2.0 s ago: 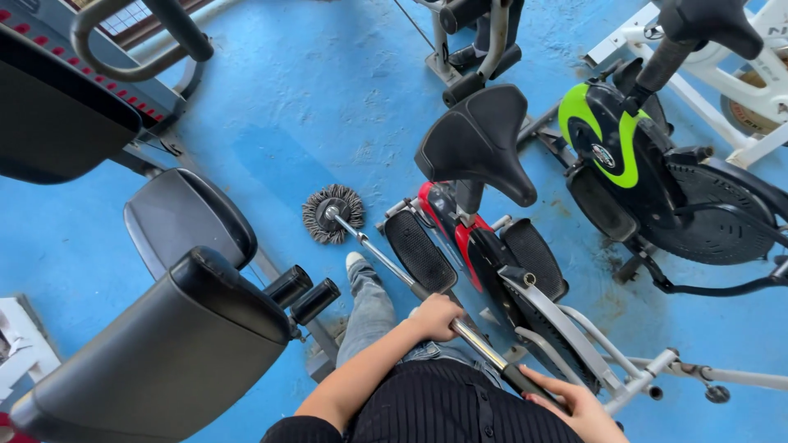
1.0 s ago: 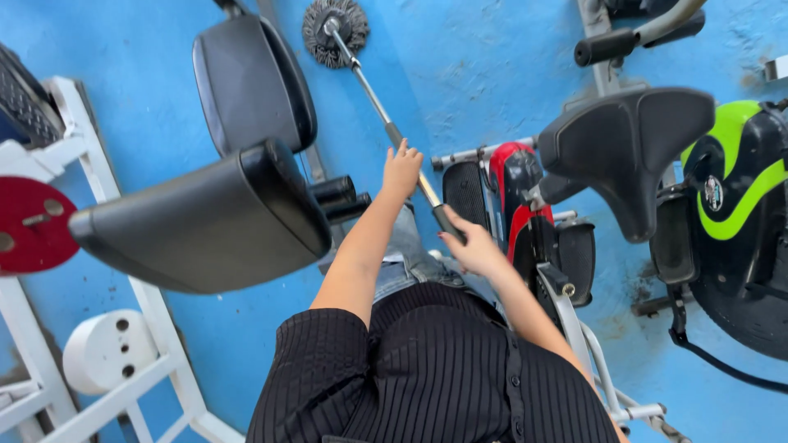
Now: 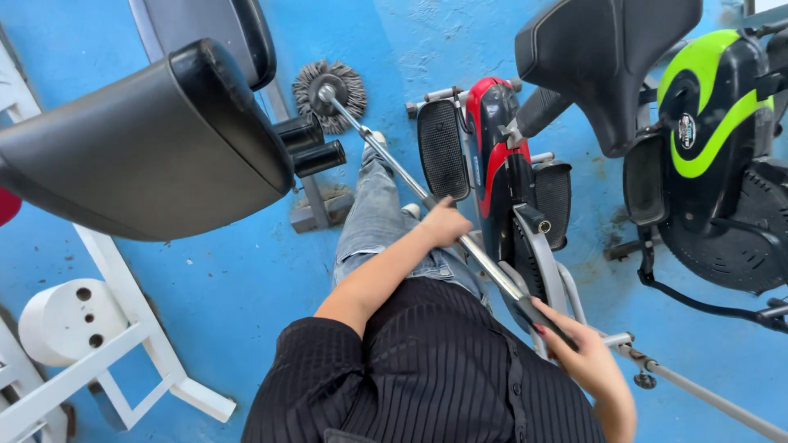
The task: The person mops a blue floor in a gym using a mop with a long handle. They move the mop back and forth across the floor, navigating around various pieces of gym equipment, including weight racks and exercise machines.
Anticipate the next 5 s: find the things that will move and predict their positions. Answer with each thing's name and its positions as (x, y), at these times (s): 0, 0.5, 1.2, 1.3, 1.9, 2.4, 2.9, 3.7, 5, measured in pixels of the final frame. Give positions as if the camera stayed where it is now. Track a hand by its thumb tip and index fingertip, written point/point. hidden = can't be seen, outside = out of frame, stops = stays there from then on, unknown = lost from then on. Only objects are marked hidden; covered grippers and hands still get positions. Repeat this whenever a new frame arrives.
long-handled mop with round grey head: (424, 196) (359, 80) (355, 46) (364, 39) (393, 107) (392, 167) (424, 176) (516, 103) outside
left hand: (457, 237)/(465, 232) (404, 122)/(402, 119) (401, 102)/(404, 89) (415, 89)/(411, 81) (464, 124)/(449, 126) (474, 157)/(448, 169) (487, 171)/(476, 184) (550, 161)/(545, 146) (428, 40)/(440, 18)
right hand: (544, 325)/(533, 296) (461, 181)/(464, 148) (489, 139)/(508, 119) (505, 125)/(531, 108) (635, 161)/(613, 167) (697, 204)/(687, 226) (752, 295)/(715, 303) (724, 304)/(696, 293) (529, 58)/(521, 59)

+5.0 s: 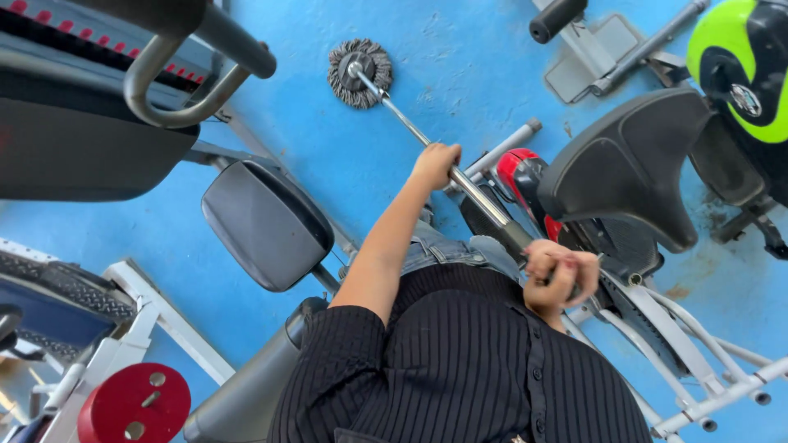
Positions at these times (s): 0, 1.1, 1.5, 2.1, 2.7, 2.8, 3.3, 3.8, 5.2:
long-handled mop with round grey head: (422, 139) (492, 218) (443, 172) (331, 111) (319, 97) (322, 88) (346, 18) outside outside
left hand: (452, 180)/(455, 163) (537, 237)/(540, 217) (471, 196)/(479, 184) (391, 141)/(382, 135) (381, 126)/(371, 120) (389, 120)/(377, 111) (390, 83)/(389, 55) (420, 19)/outside outside
right hand: (568, 260)/(561, 263) (767, 388)/(744, 380) (629, 300)/(608, 311) (394, 220)/(391, 224) (353, 219)/(353, 206) (365, 193)/(367, 185) (436, 64)/(422, 50) outside outside

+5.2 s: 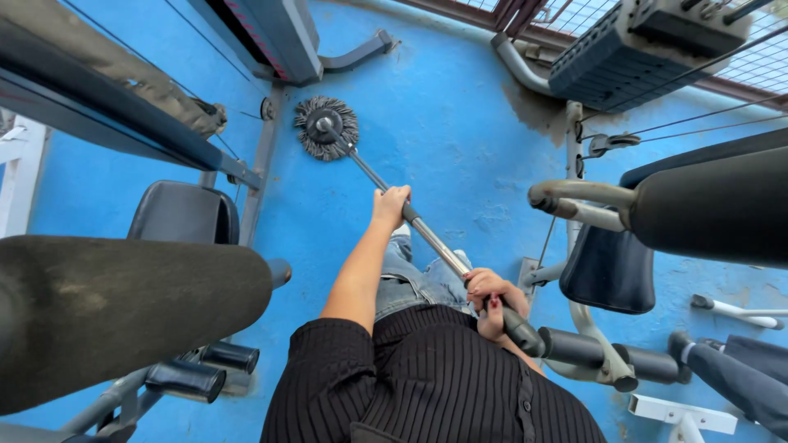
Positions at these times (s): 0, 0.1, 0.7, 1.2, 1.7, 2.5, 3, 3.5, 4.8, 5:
long-handled mop with round grey head: (379, 183) (381, 183) (483, 224) (438, 200) (381, 202) (435, 221) (509, 228) (481, 237) (458, 279) (462, 202)
left hand: (409, 203)/(407, 199) (412, 203)/(408, 198) (528, 252)/(515, 247) (479, 227)/(476, 215) (427, 212)/(424, 203) (479, 232)/(472, 231) (519, 262)/(525, 263) (482, 270)/(494, 268) (461, 328)/(458, 331) (458, 250)/(465, 246)
right hand: (489, 287)/(473, 292) (488, 286)/(478, 295) (770, 347)/(722, 347) (721, 311)/(706, 295) (593, 217)/(563, 220) (647, 301)/(650, 322) (694, 439)/(656, 435) (573, 436)/(562, 424) outside (492, 351)/(493, 344)

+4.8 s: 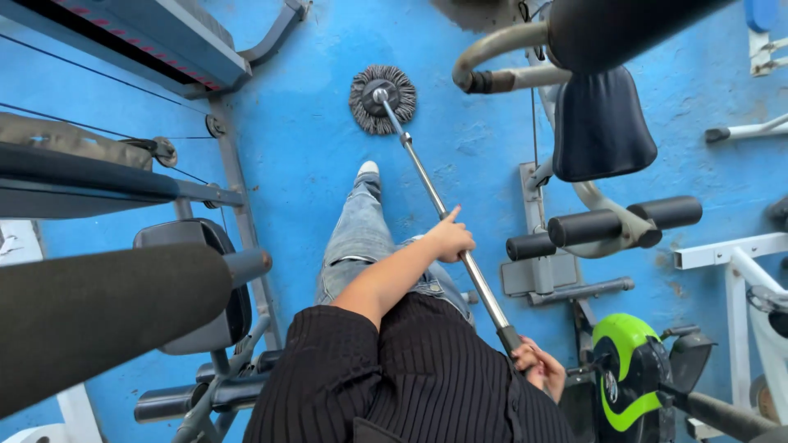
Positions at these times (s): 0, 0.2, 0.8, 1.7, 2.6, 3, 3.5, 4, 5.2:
long-handled mop with round grey head: (440, 207) (407, 129) (370, 47) (476, 245) (360, 101) (358, 142) (354, 198) (493, 306) (402, 119)
left hand: (461, 252)/(459, 255) (430, 180)/(436, 173) (388, 115)/(398, 84) (506, 289)/(504, 284) (395, 141)/(399, 133) (392, 172)/(393, 162) (383, 220)/(397, 206) (507, 360)/(503, 367) (412, 158)/(419, 161)
right hand: (534, 361)/(530, 348) (482, 256)/(479, 249) (409, 128)/(406, 128) (657, 437)/(624, 433) (455, 182)/(441, 201) (472, 208)/(463, 227) (470, 288)/(464, 305) outside (416, 225)/(415, 240)

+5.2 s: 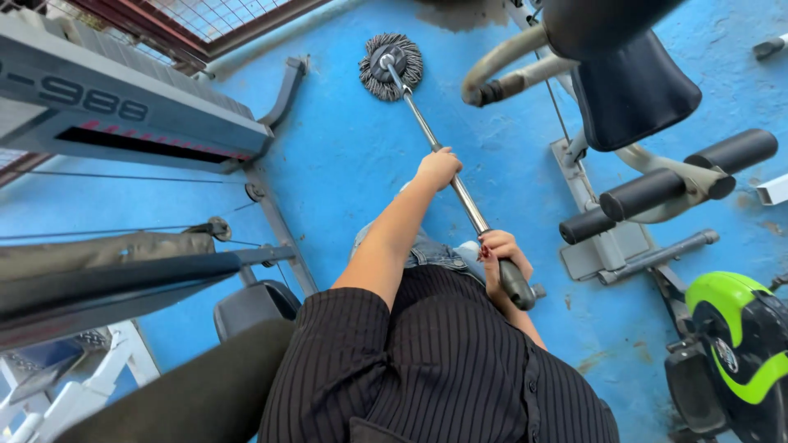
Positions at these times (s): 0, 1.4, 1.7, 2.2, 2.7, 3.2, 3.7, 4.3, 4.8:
long-handled mop with round grey head: (435, 144) (535, 194) (591, 302) (565, 324) (513, 161) (462, 89) (566, 216) (584, 323) (560, 175)
left hand: (450, 174)/(458, 175) (547, 239)/(569, 239) (590, 360)/(616, 371) (547, 378)/(556, 378) (519, 217)/(525, 206) (468, 155)/(480, 143) (573, 267)/(589, 258) (577, 374)/(571, 373) (548, 219)/(552, 220)
right hand: (481, 247)/(484, 261) (667, 345)/(682, 337) outside outside (633, 320)/(606, 322) (525, 204)/(515, 220) (708, 421)/(719, 416) outside (619, 334)/(635, 343)

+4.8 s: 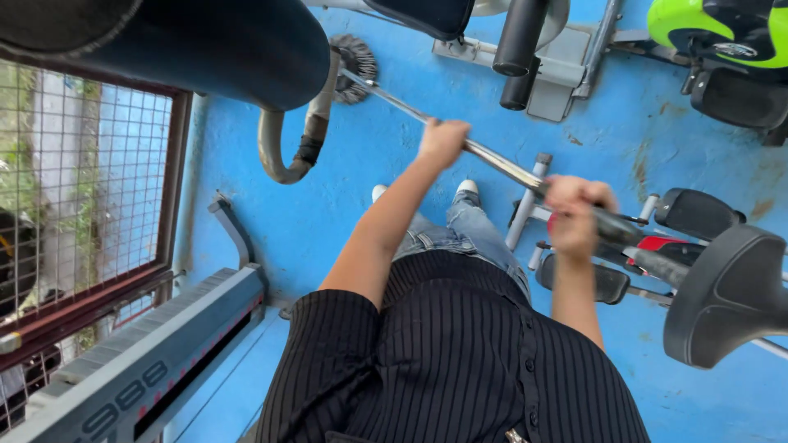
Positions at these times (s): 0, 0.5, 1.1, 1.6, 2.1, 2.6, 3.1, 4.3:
long-handled mop with round grey head: (422, 118) (411, 113) (508, 150) (412, 84) (465, 136) (492, 154) (484, 146) (574, 246)
left hand: (461, 140)/(465, 137) (426, 135)/(437, 114) (523, 180)/(532, 183) (428, 128)/(434, 109) (485, 184)/(492, 161) (519, 191)/(516, 186) (505, 174)/(498, 173) (599, 300)/(581, 296)
right hand: (569, 202)/(585, 198) (520, 200)/(527, 215) (670, 279)/(656, 303) (491, 182)/(493, 192) (567, 252)/(576, 262) (602, 256)/(601, 271) (582, 261)/(596, 274) outside

